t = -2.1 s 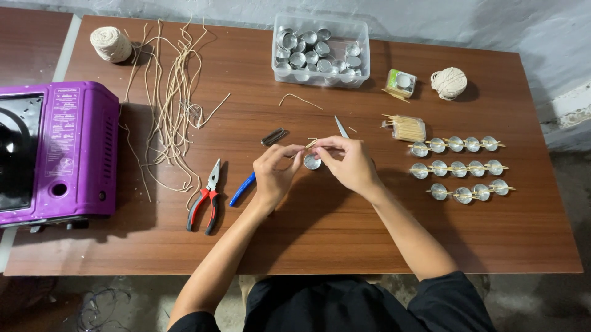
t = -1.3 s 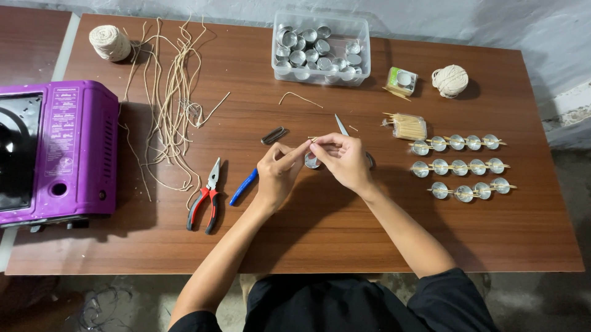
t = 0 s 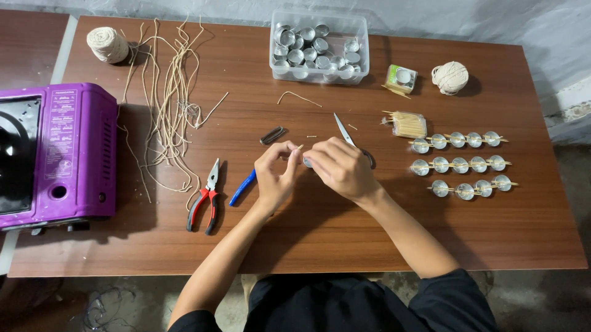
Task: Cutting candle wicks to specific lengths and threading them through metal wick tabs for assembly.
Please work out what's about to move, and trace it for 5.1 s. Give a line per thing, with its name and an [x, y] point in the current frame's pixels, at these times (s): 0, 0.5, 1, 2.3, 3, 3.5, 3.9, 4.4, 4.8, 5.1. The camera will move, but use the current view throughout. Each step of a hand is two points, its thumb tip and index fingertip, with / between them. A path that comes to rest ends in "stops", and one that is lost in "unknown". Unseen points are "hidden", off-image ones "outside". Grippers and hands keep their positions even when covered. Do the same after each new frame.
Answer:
pair of wooden toothpicks: [299, 148] [311, 160] [308, 158] [304, 149] [310, 158] [304, 147] [300, 143] [301, 146] [306, 150] [306, 154]
left hand: [299, 149]/[300, 150] [314, 164]/[311, 163] [310, 163]/[309, 162] [303, 151]/[301, 150] [309, 162]/[306, 161] [303, 150]/[301, 149] [299, 147]/[297, 145] [299, 147]/[300, 148] [307, 153]/[307, 151] [306, 155]/[306, 153]
right hand: [309, 152]/[307, 156] [317, 159]/[318, 159] [316, 161]/[315, 161] [310, 150]/[309, 151] [314, 160]/[315, 157] [306, 149]/[303, 148] [303, 155]/[300, 146] [305, 152]/[303, 142] [305, 154]/[306, 149] [309, 155]/[309, 150]

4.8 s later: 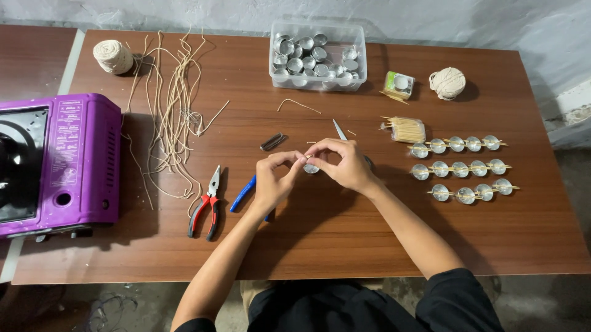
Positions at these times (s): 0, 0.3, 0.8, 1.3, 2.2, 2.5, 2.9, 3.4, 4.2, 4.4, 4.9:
pair of wooden toothpicks: [306, 157] [306, 160] [306, 164] [308, 160] [310, 154] [310, 156] [309, 158] [320, 148] [333, 164] [315, 150] [305, 135]
red and black needle-nose pliers: [210, 200] [210, 200] [210, 200] [210, 200] [210, 200] [207, 208] [195, 206] [308, 155] [331, 154] [347, 142] [353, 170]
left hand: [307, 160]/[307, 158] [307, 162]/[306, 160] [306, 163]/[302, 162] [308, 163]/[296, 152] [237, 173]/[231, 165] [223, 216]/[196, 201] [210, 201]/[191, 167] [311, 149]/[311, 146] [327, 158]/[327, 163] [307, 146]/[307, 154] [302, 139]/[302, 140]
right hand: [305, 161]/[306, 155] [309, 161]/[309, 157] [314, 165]/[312, 166] [315, 160]/[311, 158] [324, 149]/[322, 149] [324, 151]/[322, 149] [319, 149]/[316, 150] [330, 142]/[327, 142] [316, 157]/[315, 149] [337, 138]/[329, 130] [342, 178]/[351, 160]

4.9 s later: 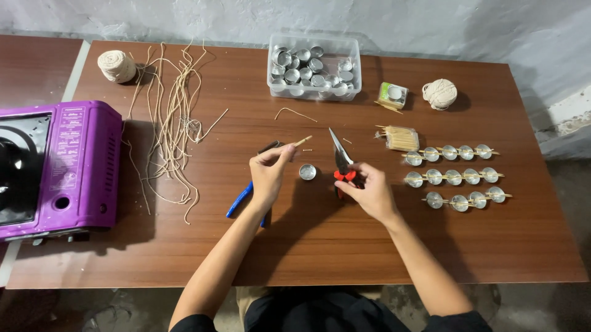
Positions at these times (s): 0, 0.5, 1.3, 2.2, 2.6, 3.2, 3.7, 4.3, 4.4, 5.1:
pair of wooden toothpicks: [300, 143] [297, 150] [306, 155] [312, 155] [314, 158] stops
left hand: [297, 146]/[297, 148] [290, 151]/[288, 162] [299, 155]/[298, 165] [306, 157]/[304, 166] [311, 159]/[308, 168] stops
right hand: [336, 185]/[345, 167] [338, 183]/[345, 178] [332, 185]/[344, 196] [337, 189]/[353, 202] [338, 188]/[351, 202] [338, 185]/[348, 198] stops

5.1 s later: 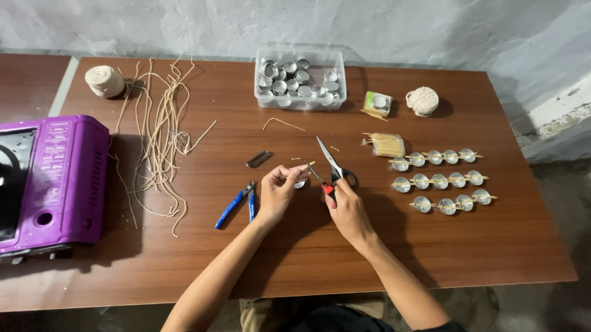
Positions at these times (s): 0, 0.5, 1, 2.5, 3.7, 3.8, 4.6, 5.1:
pair of wooden toothpicks: [305, 166] [304, 166] [300, 161] [304, 168] [278, 181] [277, 182] [273, 185] [273, 185]
red and black needle-nose pliers: [327, 188] [329, 189] [330, 186] [326, 189] [341, 180] [339, 181] [199, 194] [181, 208]
left hand: [301, 168]/[298, 177] [301, 167]/[298, 177] [295, 166]/[295, 165] [303, 171]/[301, 169] [276, 182]/[272, 182] [274, 188]/[270, 186] [217, 223]/[194, 203] [199, 233]/[167, 215]
right hand: [327, 193]/[337, 205] [331, 193]/[339, 207] [327, 191]/[340, 205] [327, 193]/[336, 204] [336, 181]/[337, 200] [343, 180]/[340, 194] [268, 219]/[266, 205] [233, 250]/[243, 230]

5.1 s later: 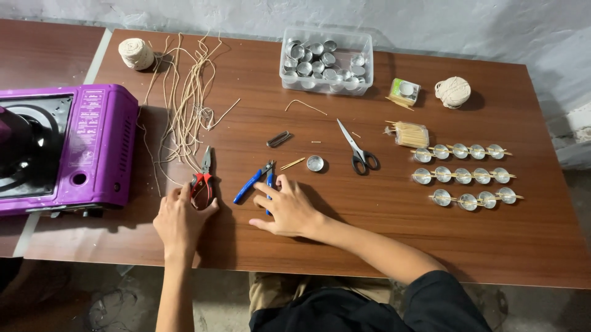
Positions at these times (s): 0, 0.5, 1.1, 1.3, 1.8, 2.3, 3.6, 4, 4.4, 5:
pair of wooden toothpicks: [293, 163] [293, 163] [295, 161] [311, 151] [329, 170] [332, 166] [322, 157] [324, 159] [323, 159] [320, 150]
blue-handled flush cutters: [261, 182] [290, 212] [322, 205] [348, 175] [358, 159] [362, 155] [354, 173] [353, 174] [352, 175] [359, 170]
left hand: [219, 204]/[190, 184] [244, 183]/[237, 177] [288, 162]/[282, 159] [302, 158]/[300, 154] [322, 175]/[322, 165] [325, 172]/[327, 157] [321, 155]/[317, 156] [325, 159]/[321, 158] [324, 159]/[320, 157] [314, 146]/[312, 147]
right hand: [251, 223]/[261, 205] [293, 219]/[296, 204] [326, 222]/[326, 199] [349, 188]/[341, 172] [340, 172]/[342, 158] [341, 166]/[342, 156] [344, 185]/[342, 185] [342, 188]/[343, 194] [341, 186]/[346, 195] [347, 180]/[347, 183]

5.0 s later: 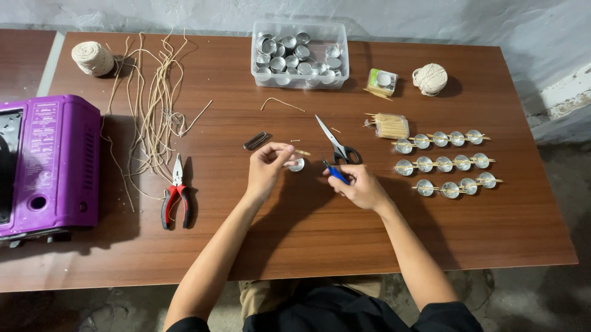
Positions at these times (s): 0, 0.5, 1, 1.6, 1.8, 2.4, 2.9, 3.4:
pair of wooden toothpicks: [298, 151] [304, 157] [307, 156] [321, 165] [321, 164] [320, 168] [312, 162] [313, 160]
blue-handled flush cutters: [336, 174] [330, 179] [340, 167] [358, 154] [345, 162] [344, 163] [327, 176] [326, 175]
left hand: [292, 147]/[291, 148] [301, 152]/[298, 155] [301, 152]/[297, 151] [320, 167]/[317, 159] [318, 165]/[315, 159] [323, 170]/[325, 166] [316, 162]/[314, 158] [314, 163]/[314, 163]
right hand: [329, 180]/[329, 183] [325, 186]/[321, 180] [324, 172]/[324, 162] [340, 157]/[341, 152] [329, 167]/[332, 157] [333, 164]/[330, 159] [318, 178]/[319, 178] [318, 178]/[320, 185]

